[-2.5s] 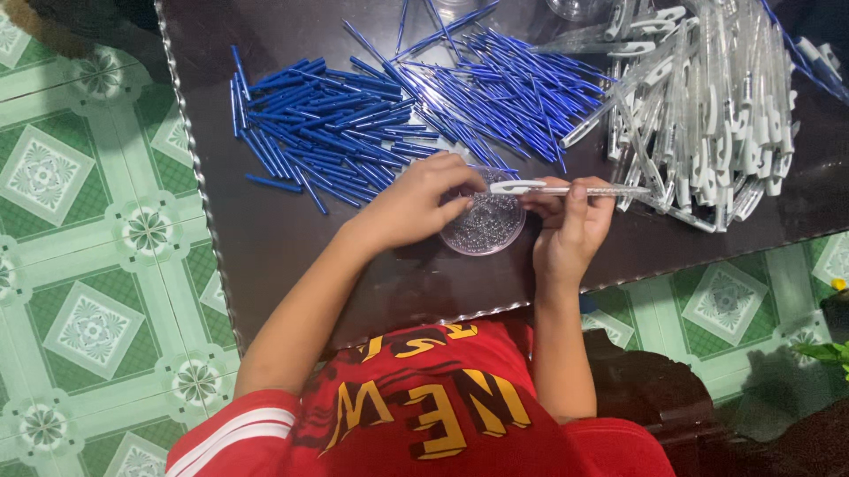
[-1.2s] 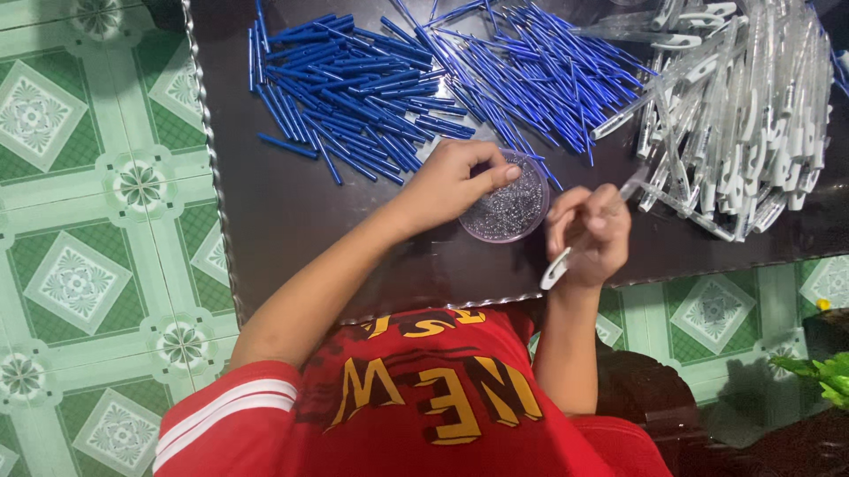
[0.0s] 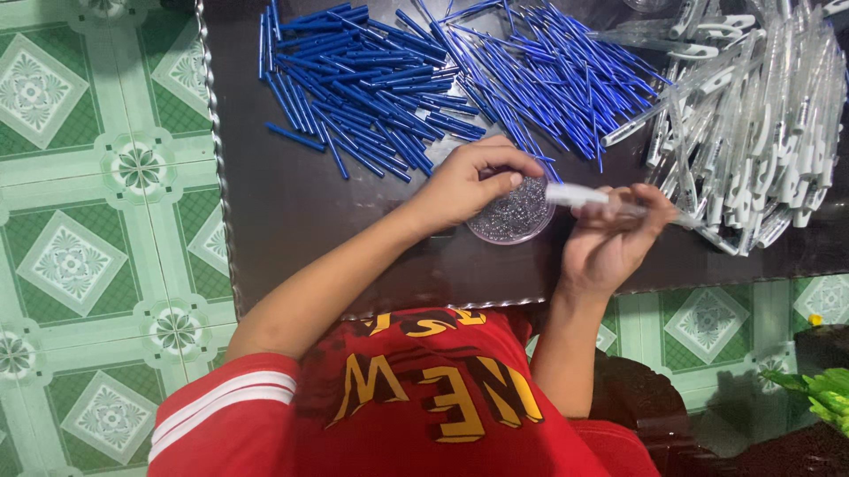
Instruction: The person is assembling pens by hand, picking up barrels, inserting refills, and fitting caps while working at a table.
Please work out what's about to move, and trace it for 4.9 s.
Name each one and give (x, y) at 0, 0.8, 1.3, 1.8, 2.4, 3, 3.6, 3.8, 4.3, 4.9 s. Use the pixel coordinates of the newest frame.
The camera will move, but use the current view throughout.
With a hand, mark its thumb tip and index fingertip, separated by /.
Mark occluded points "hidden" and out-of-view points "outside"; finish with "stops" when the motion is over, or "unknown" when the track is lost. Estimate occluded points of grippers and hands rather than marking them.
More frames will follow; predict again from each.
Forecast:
clear pen barrel with white clip: (616, 204) (595, 194) (523, 199) (467, 218) (451, 237) (454, 241) (457, 232) (454, 233) (449, 240) (447, 244)
thin blue ink refill: hidden hidden hidden hidden hidden (649, 149) (533, 88) (500, 94) (496, 109) (496, 109)
left hand: (524, 178)/(541, 167) (521, 163)/(534, 145) (499, 127)/(505, 111) (487, 132)/(494, 118) (482, 175)/(489, 161) (481, 178)/(481, 151) (492, 176)/(480, 127) (487, 188)/(477, 149) (479, 186)/(465, 141) (477, 185)/(461, 142)
right hand: (673, 212)/(642, 190) (638, 201)/(610, 187) (523, 228)/(537, 210) (492, 258)/(476, 231) (584, 114)/(588, 85) (619, 126)/(605, 102) (514, 102)/(503, 110) (488, 114)/(478, 130) (483, 127)/(472, 141) (479, 128)/(472, 141)

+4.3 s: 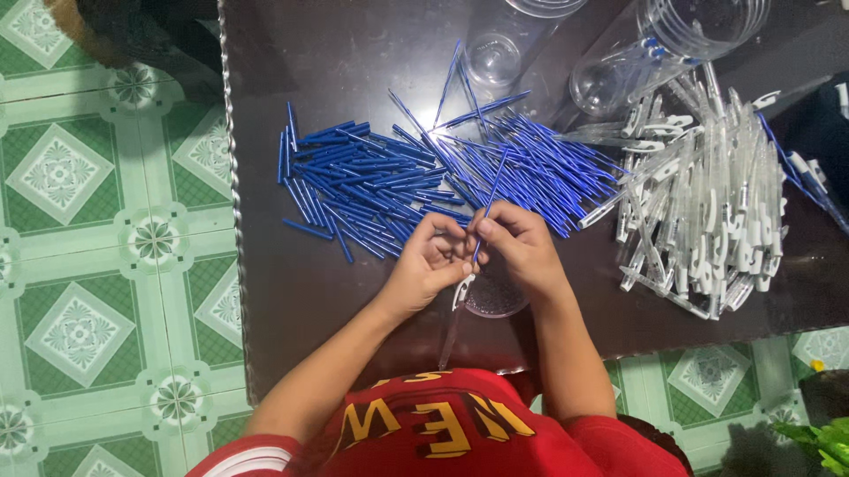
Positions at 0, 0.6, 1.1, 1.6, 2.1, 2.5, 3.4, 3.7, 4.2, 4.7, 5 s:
clear pen barrel with white clip: (454, 318) (452, 322) (450, 320) (449, 318) (459, 310) (464, 296) (483, 297) (486, 304) (503, 305) (504, 310) (489, 313)
thin blue ink refill: (490, 205) (490, 205) (481, 220) (475, 228) (465, 227) (441, 223) (441, 229) (456, 219) (506, 209) (509, 211) (480, 218)
left hand: (479, 268)/(464, 230) (477, 267)/(461, 230) (472, 270)/(456, 237) (469, 270)/(469, 236) (470, 266)/(469, 253) (456, 253)/(462, 246) (470, 263)/(472, 257) (472, 260)/(473, 243) (356, 219)/(344, 228) (335, 237)/(323, 242) (326, 263)/(316, 264)
right hand: (479, 220)/(471, 231) (476, 222)/(471, 232) (462, 260)/(468, 262) (466, 277)/(484, 227) (459, 297)/(487, 247) (455, 283)/(469, 251) (475, 291)/(471, 261) (476, 277)/(482, 249) (501, 279)/(517, 243) (502, 282)/(519, 246) (483, 286)/(493, 249)

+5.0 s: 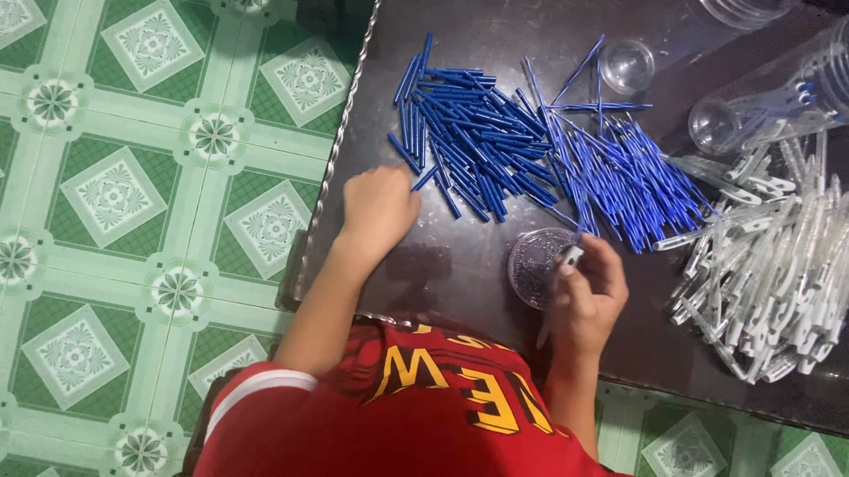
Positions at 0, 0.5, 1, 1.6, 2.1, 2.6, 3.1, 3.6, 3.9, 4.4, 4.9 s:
clear pen barrel with white clip: (556, 294) (514, 289) (504, 293) (505, 295) (511, 291) (499, 290) (497, 292) (499, 295) (498, 297) (512, 309) (505, 300)
thin blue ink refill: (582, 200) (473, 222) (462, 231) (463, 234) (468, 227) (456, 230) (450, 233) (457, 236) (459, 239) (502, 221) (511, 217)
dark blue plastic pen tube: (423, 179) (416, 204) (403, 191) (409, 194) (411, 190) (395, 189) (394, 188) (408, 190) (431, 206) (491, 156) (509, 189)
left hand: (411, 195)/(400, 193) (404, 201)/(410, 197) (390, 182)/(398, 187) (391, 178)/(402, 184) (395, 175)/(407, 179) (379, 177)/(390, 179) (384, 170)/(390, 175) (403, 172)/(409, 179) (428, 188)/(429, 193) (500, 152)/(511, 112) (523, 190)/(521, 137)
right hand: (560, 266)/(582, 235) (503, 285)/(501, 254) (495, 289)/(492, 262) (497, 292)/(493, 265) (504, 291)/(501, 264) (493, 291)/(489, 265) (491, 293)/(484, 268) (493, 296)/(488, 270) (493, 298)/(489, 271) (507, 281)/(514, 250) (504, 271)/(516, 239)

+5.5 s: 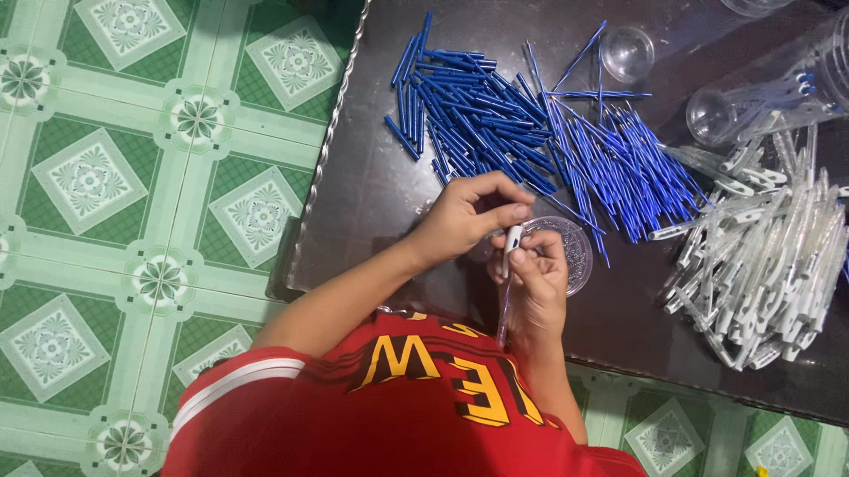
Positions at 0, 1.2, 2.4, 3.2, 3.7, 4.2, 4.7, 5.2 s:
clear pen barrel with white clip: (507, 285) (517, 316) (510, 260) (628, 310) hidden hidden hidden hidden
thin blue ink refill: (505, 294) (519, 329) (512, 270) (626, 320) hidden hidden hidden hidden
left hand: (532, 213)/(535, 198) (510, 215)/(522, 217) (489, 179)/(510, 176) (701, 241)/(701, 236) (568, 157)/(556, 120) (512, 143)/(505, 130) (524, 161)/(494, 184) (666, 319)/(657, 286)
right hand: (513, 250)/(527, 240) (518, 242)/(524, 230) (521, 294)/(526, 265) (637, 336)/(639, 300) unknown

